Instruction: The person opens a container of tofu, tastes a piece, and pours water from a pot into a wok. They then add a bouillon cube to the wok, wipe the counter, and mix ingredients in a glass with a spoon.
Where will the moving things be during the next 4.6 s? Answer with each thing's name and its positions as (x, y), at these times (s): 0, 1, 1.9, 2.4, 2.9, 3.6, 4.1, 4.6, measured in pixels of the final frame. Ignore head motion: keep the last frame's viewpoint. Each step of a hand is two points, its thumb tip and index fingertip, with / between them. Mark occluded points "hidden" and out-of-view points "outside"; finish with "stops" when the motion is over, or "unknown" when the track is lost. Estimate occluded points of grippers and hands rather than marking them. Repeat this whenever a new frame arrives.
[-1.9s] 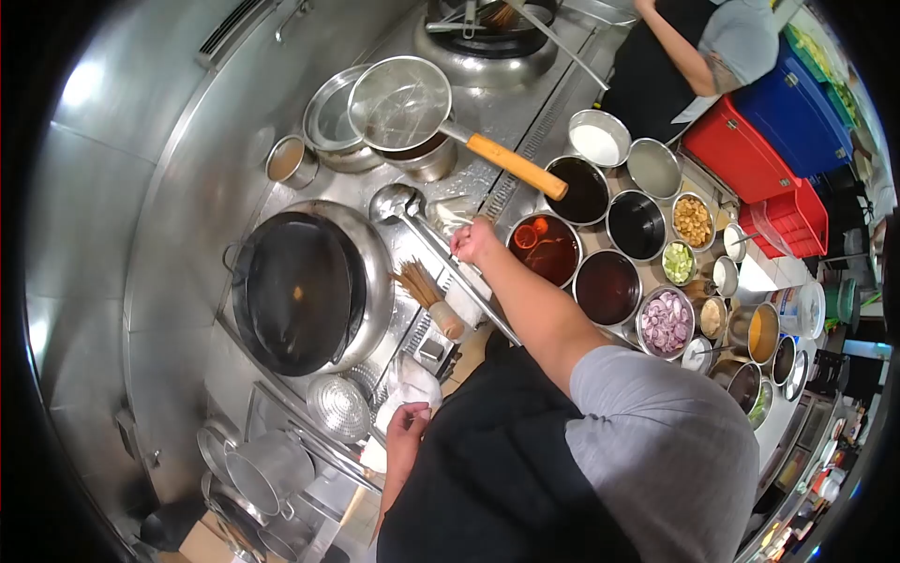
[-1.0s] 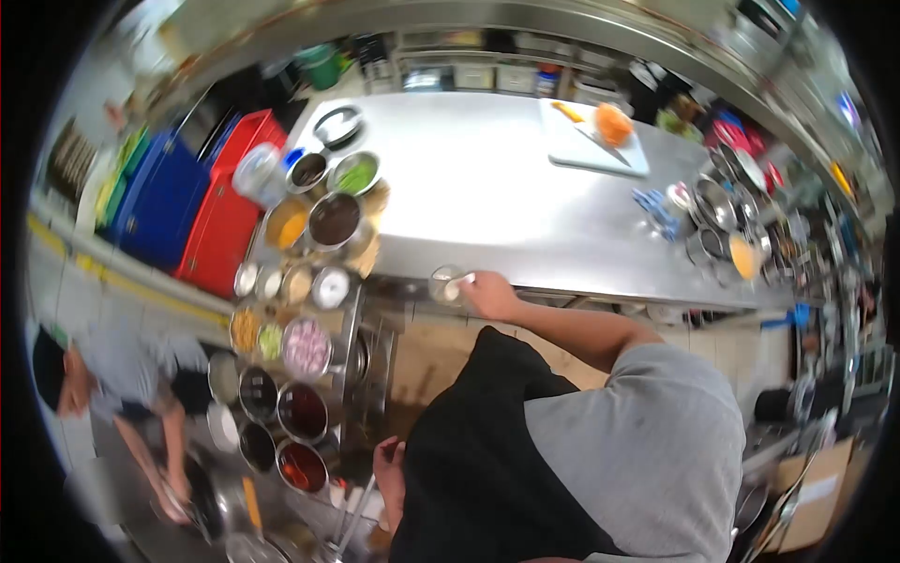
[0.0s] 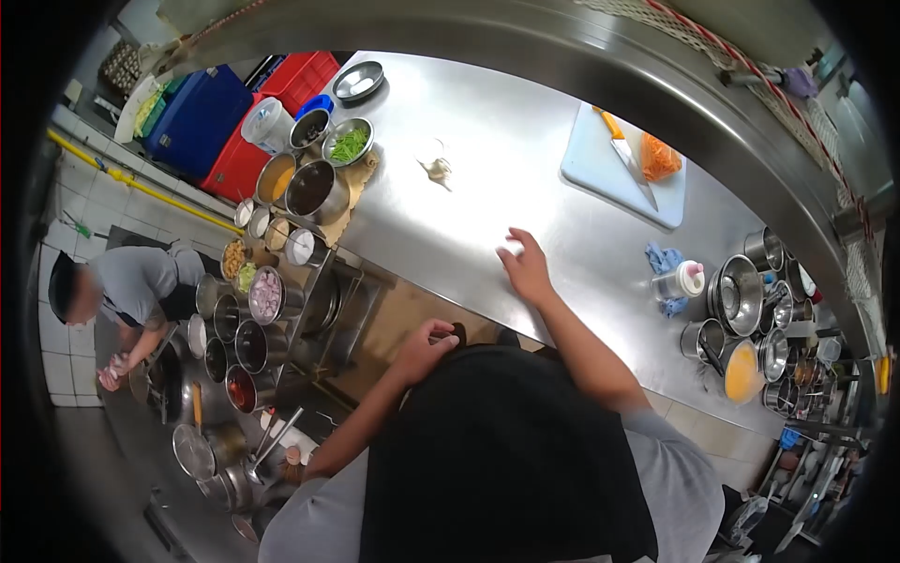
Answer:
clear plastic water bottle: (676, 284) (522, 291) (393, 261) (371, 291) (372, 280) (306, 336) (278, 300) (422, 309)
white bottle lid with pink spout: (690, 277) (518, 284) (375, 252) (353, 287) (277, 290) (325, 319) (313, 296) (299, 265)
left hand: (454, 338)/(451, 330) (464, 339)/(477, 270) (342, 339)/(317, 296) (347, 336)/(288, 276) (296, 300)/(259, 253) (319, 308)/(344, 293) (346, 306)/(368, 282) (279, 279)/(337, 242)
right hand: (507, 251)/(520, 228) (485, 324)/(483, 263) (350, 299)/(362, 253) (348, 324)/(352, 269) (351, 317)/(353, 247) (143, 397)/(66, 288) unknown

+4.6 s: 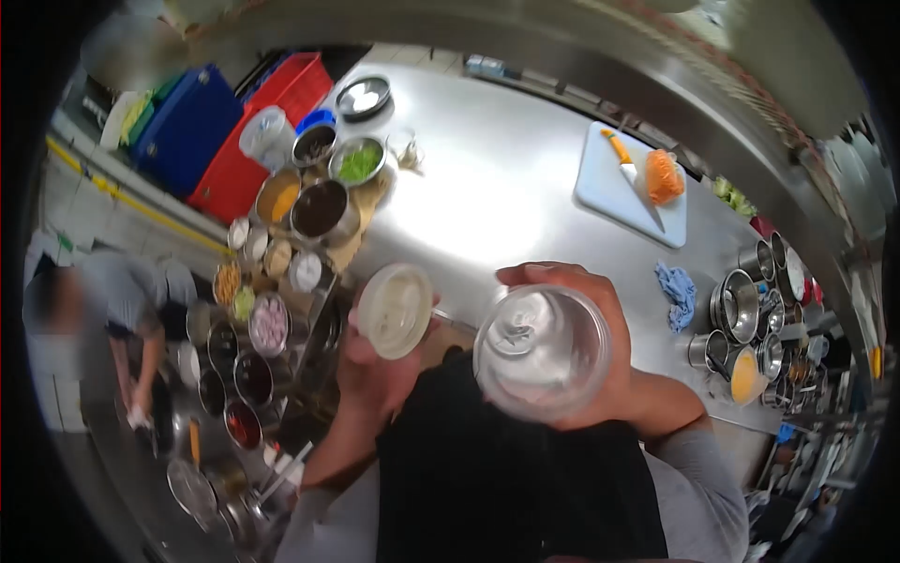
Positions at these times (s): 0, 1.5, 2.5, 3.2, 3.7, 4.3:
clear plastic water bottle: (541, 352) (465, 330) (628, 337) (684, 329) (677, 325) (677, 325)
white bottle lid with pink spout: (394, 311) (470, 323) (633, 336) (694, 325) stops
left hand: (351, 324)/(401, 276) (377, 329)/(339, 256) (633, 357)/(648, 325) (684, 344)/(700, 309) (685, 438)/(680, 433) (614, 543)/(612, 540)
right hand: (500, 396)/(544, 277) (424, 358)/(456, 301) (604, 445)/(633, 441) (653, 488)/(669, 487) (641, 515)/(638, 513) outside

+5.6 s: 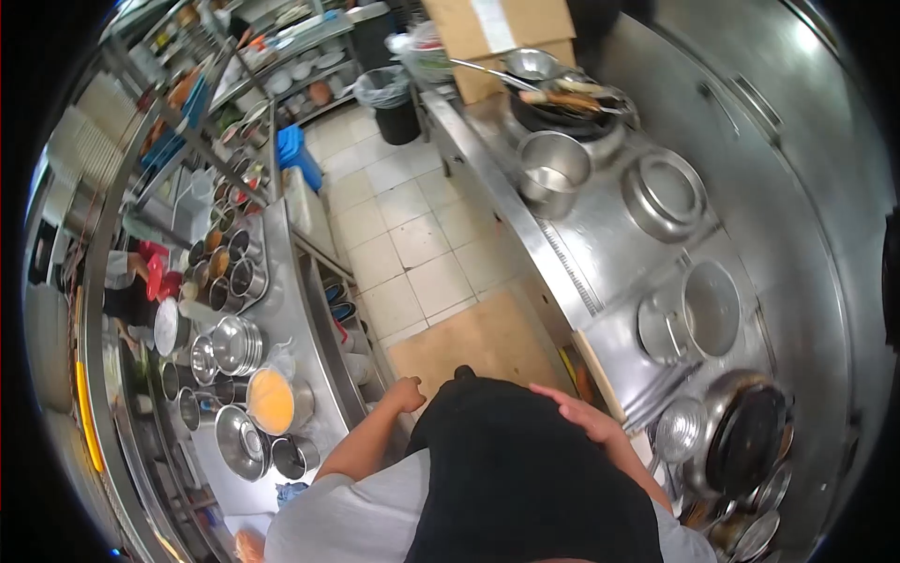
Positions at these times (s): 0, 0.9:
left hand: (425, 397)/(418, 381) (363, 319)/(359, 314)
right hand: (558, 416)/(535, 393) (441, 100)/(440, 88)

